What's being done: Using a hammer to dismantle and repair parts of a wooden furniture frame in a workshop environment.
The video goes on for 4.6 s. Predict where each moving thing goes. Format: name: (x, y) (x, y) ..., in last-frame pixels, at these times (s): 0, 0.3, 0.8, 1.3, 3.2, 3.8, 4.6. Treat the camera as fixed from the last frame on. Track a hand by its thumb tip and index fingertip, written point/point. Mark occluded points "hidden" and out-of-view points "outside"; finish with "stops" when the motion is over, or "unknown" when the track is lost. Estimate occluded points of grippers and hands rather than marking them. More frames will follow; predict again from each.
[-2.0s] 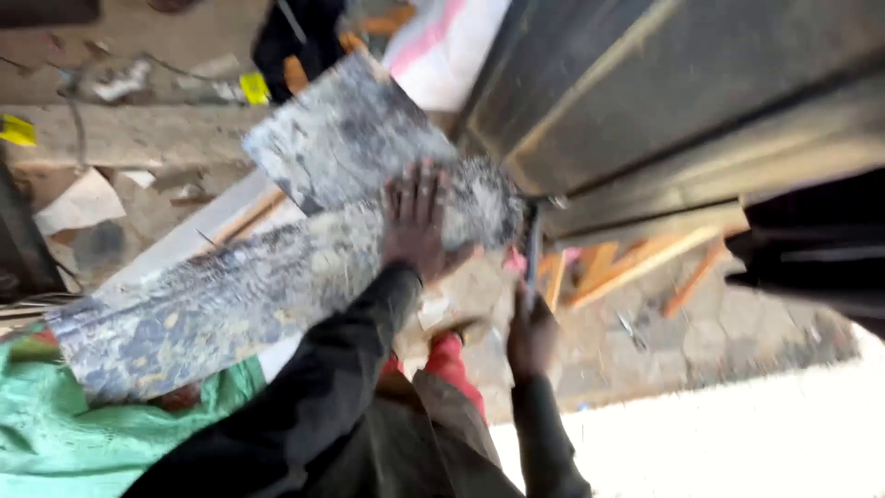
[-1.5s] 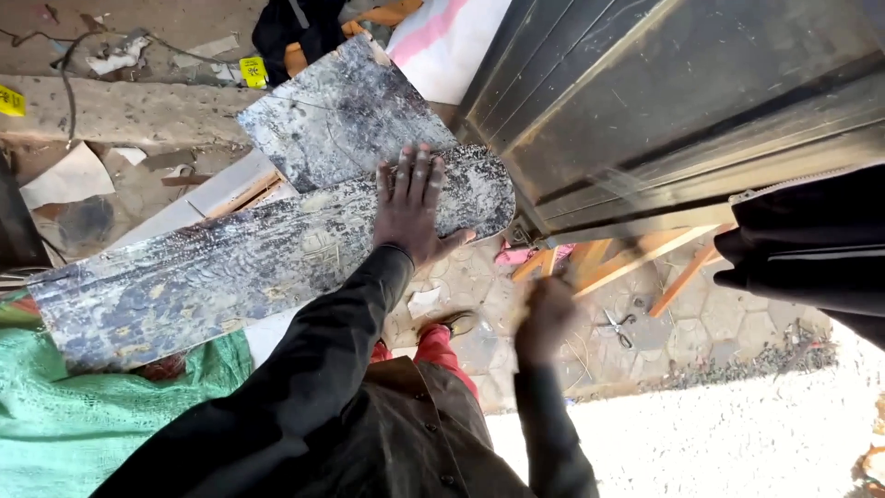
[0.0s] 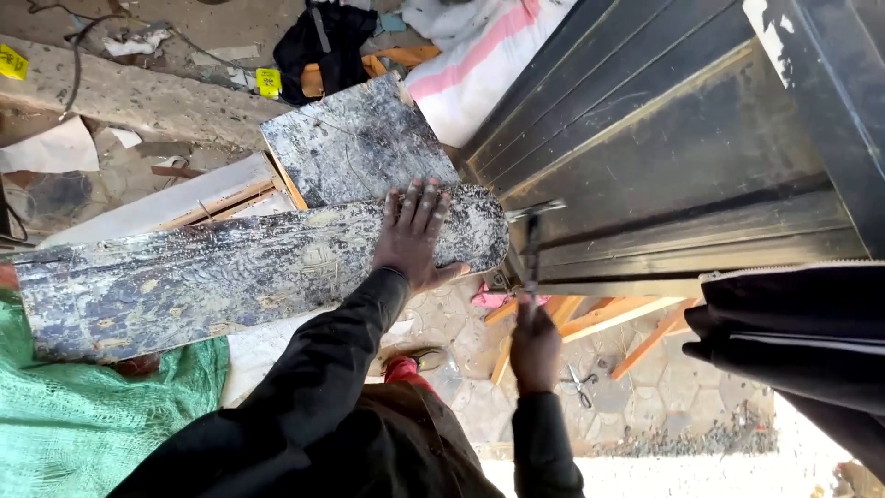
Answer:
metal hammer: (532, 256) (538, 251) (547, 243) (772, 170) (555, 246) (616, 261) (546, 266)
long mottled wooden panel with rounded end: (270, 268) (263, 268) (264, 268) (297, 252) (294, 253) (294, 256) (285, 260)
left hand: (467, 264)/(448, 190) (468, 265)/(445, 190) (469, 269)/(447, 192) (494, 304)/(482, 219) (489, 275)/(474, 201) (495, 275)/(474, 200) (488, 271)/(470, 197)
right hand: (525, 290)/(516, 317) (782, 300)/(734, 321) (537, 300)/(528, 324) (711, 280)/(669, 316) (567, 309)/(568, 301) (599, 310)/(589, 314) (539, 304)/(544, 333)

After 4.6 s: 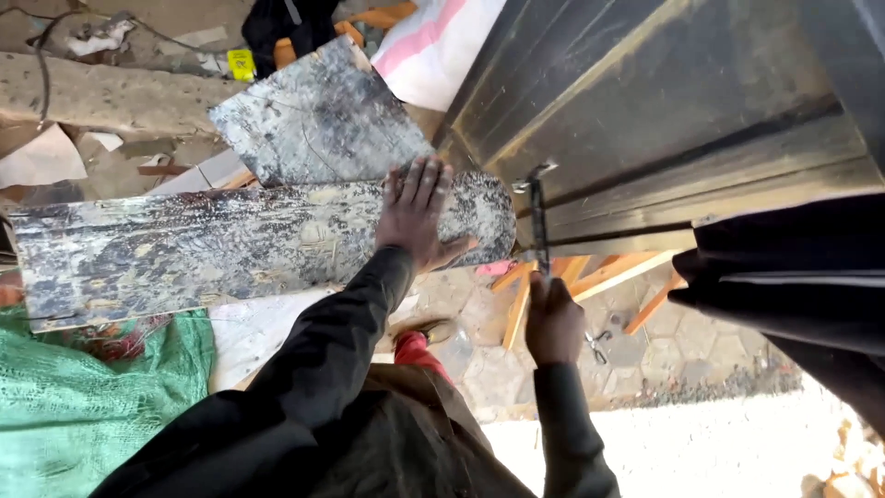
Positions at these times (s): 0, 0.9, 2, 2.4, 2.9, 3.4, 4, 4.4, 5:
metal hammer: (539, 225) (790, 228) (503, 261) (503, 255) (517, 248) (508, 240) (558, 229) (729, 333) (680, 350)
long mottled wooden panel with rounded end: (265, 246) (274, 238) (276, 239) (278, 237) (279, 237) (282, 242) (283, 236) stops
left hand: (479, 236)/(452, 160) (479, 235)/(450, 161) (436, 192)/(447, 162) (453, 190)/(446, 157) (452, 188)/(446, 153) (451, 185)/(445, 147) (455, 201)/(446, 154) stops
right hand: (533, 266)/(543, 295) (651, 265)/(606, 281) (518, 296)/(542, 299) (528, 280)/(551, 279) (545, 274)/(567, 270) (535, 264)/(554, 265) (530, 265)/(521, 283) (616, 295)/(585, 306) (589, 332)/(552, 331)

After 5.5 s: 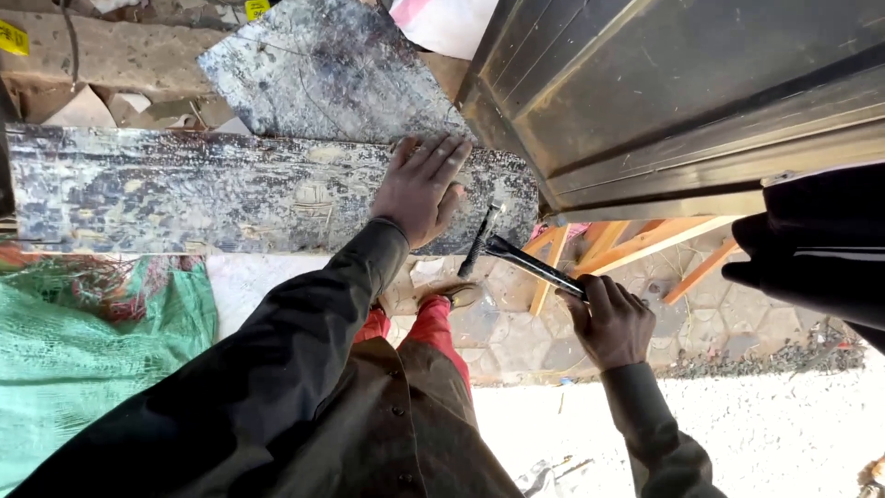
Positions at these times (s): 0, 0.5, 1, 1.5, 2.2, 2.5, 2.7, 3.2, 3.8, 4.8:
metal hammer: (526, 263) (527, 253) (561, 212) (627, 194) (491, 288) (501, 247) (530, 237) (567, 206) (578, 218) (862, 357)
right hand: (564, 292)/(584, 285) (573, 280)/(593, 272) (577, 251)/(605, 253) (621, 248)/(627, 268) (536, 291)/(558, 283) (527, 280)/(550, 280) (543, 294)/(551, 304) (560, 256)/(536, 285) (552, 279)/(535, 298) (706, 325)/(626, 308)

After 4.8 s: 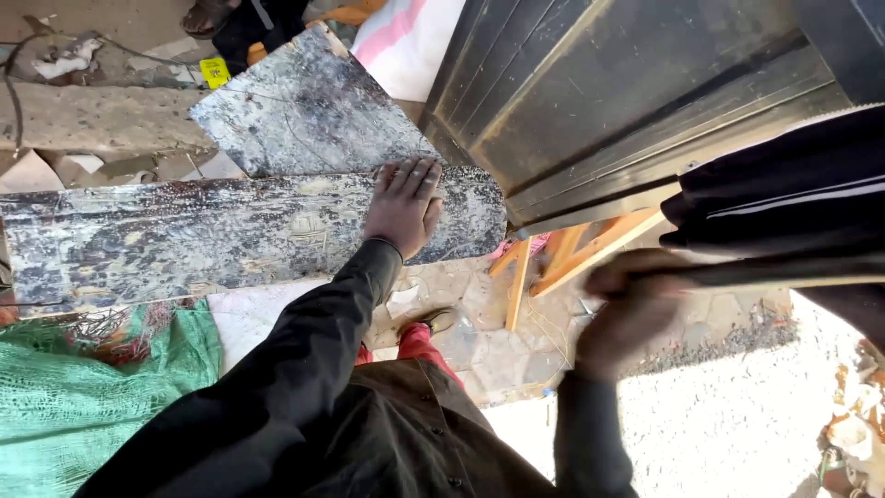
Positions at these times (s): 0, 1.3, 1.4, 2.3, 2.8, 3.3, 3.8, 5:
metal hammer: (774, 273) (518, 215) (513, 215) (522, 230) (557, 238) (608, 227) (616, 239) (522, 265)
long mottled wooden panel with rounded end: (254, 235) (289, 233) (287, 234) (309, 227) (330, 213) (402, 219) (424, 228) (391, 217)
left hand: (442, 198)/(443, 165) (312, 206)/(288, 186) (294, 195)/(275, 173) (214, 212)/(176, 200) (163, 177)/(149, 188) (258, 230)/(243, 260) (421, 200)/(411, 155) (428, 213)/(411, 158)
right hand: (662, 271)/(598, 274) (493, 250)/(507, 245) (491, 251)/(507, 246) (492, 262)/(500, 272) (525, 272)/(535, 270) (577, 252)/(590, 251) (589, 278)/(597, 280) (515, 361)/(515, 374)

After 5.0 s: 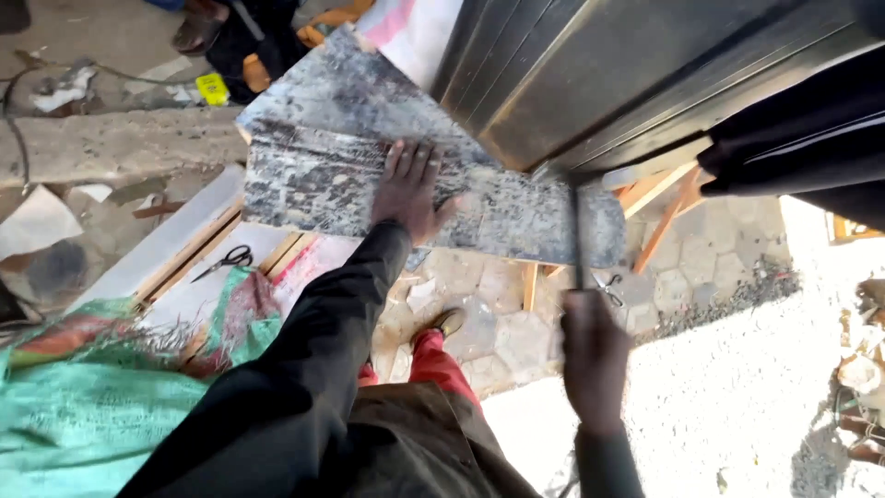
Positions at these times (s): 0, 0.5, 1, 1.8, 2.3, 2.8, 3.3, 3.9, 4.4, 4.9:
metal hammer: (577, 228) (523, 282) (499, 290) (540, 266) (506, 275) (712, 422) (813, 370) (777, 257) (572, 216) (662, 255)
left hand: (469, 195)/(446, 145) (470, 195)/(447, 143) (470, 195)/(447, 143) (464, 190)/(444, 144) (463, 183)/(445, 143) (459, 186)/(442, 146) (457, 185)/(441, 148) (457, 186)/(441, 149) (453, 194)/(439, 157) (452, 192)/(438, 154)
right hand: (581, 318)/(582, 330) (522, 319)/(524, 346) (514, 344)/(510, 356) (526, 346)/(522, 357) (526, 314)/(526, 328) (603, 361)/(583, 367) (711, 374)/(662, 356) (703, 317)/(683, 330) (585, 255)/(574, 281) (582, 289)/(587, 282)

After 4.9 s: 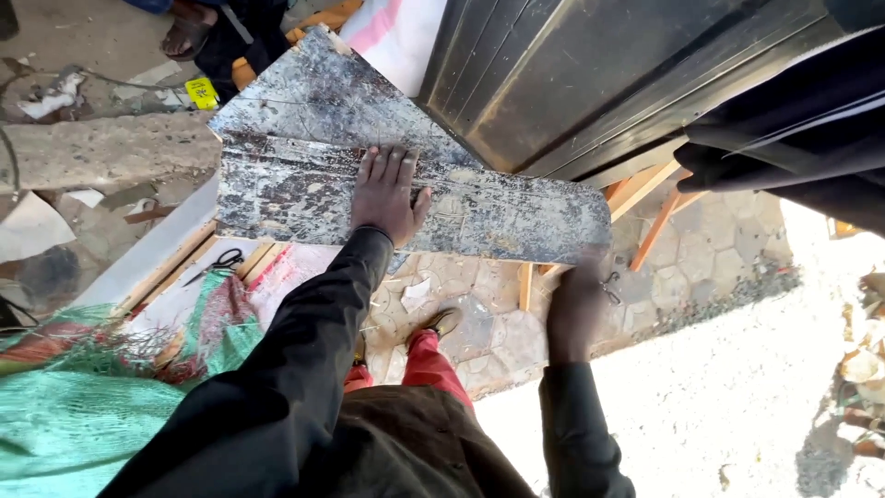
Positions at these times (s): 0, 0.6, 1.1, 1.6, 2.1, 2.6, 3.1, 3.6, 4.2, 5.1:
metal hammer: (639, 250) (787, 312) (693, 221) (511, 226) (731, 235) (845, 305) (505, 246) (801, 281) (647, 249) (543, 228)
right hand: (561, 286)/(566, 279) (654, 307)/(675, 296) (622, 273)/(607, 287) (503, 274)/(512, 301) (616, 264)/(586, 273) (722, 311)/(692, 298) (492, 280)/(500, 316) (675, 297)/(615, 296) (625, 292)/(628, 281) (525, 260)/(525, 282)

